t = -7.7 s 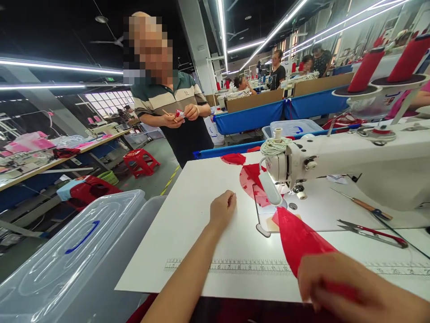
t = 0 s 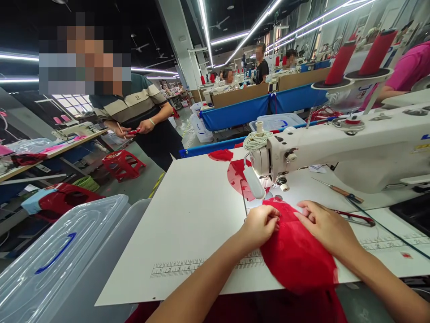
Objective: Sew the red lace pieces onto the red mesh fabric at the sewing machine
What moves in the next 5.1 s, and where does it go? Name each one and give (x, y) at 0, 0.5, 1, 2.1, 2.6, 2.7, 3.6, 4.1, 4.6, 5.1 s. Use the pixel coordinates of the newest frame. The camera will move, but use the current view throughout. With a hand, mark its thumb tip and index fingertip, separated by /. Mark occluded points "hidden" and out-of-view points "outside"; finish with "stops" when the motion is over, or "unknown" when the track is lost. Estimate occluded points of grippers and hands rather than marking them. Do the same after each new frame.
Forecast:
red lace and mesh fabric piece: (297, 249) (294, 247) (291, 247) (292, 249) (290, 245) (293, 246) (292, 243) (291, 246) (290, 244) (289, 243)
left hand: (275, 218)/(282, 220) (274, 214)/(279, 219) (263, 217)/(269, 212) (259, 216)/(263, 217) (242, 203)/(249, 205) (258, 206)/(261, 212) (257, 210)/(265, 208) (257, 210)/(262, 211) (258, 210)/(260, 212) (257, 209)/(262, 208)
right hand: (299, 213)/(298, 213) (298, 209)/(294, 212) (290, 220)/(286, 218) (271, 208)/(267, 212) (276, 211)/(262, 209) (275, 210)/(262, 210) (279, 208)/(262, 203) (277, 208)/(264, 203) (277, 206)/(264, 201) (279, 205)/(263, 200)

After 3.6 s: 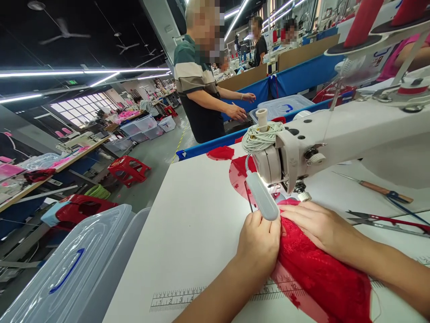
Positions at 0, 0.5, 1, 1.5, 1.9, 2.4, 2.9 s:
left hand: (269, 223)/(278, 219) (269, 222)/(275, 223) (270, 222)/(273, 223) (270, 222)/(275, 218) (268, 220)/(273, 216) (291, 236)/(281, 223) (299, 253)/(282, 217)
right hand: (298, 220)/(275, 214) (294, 220)/(277, 212) (294, 217)/(277, 209) (296, 215)/(275, 209) (296, 214)/(275, 209) (299, 222)/(282, 219) (302, 221)/(285, 220)

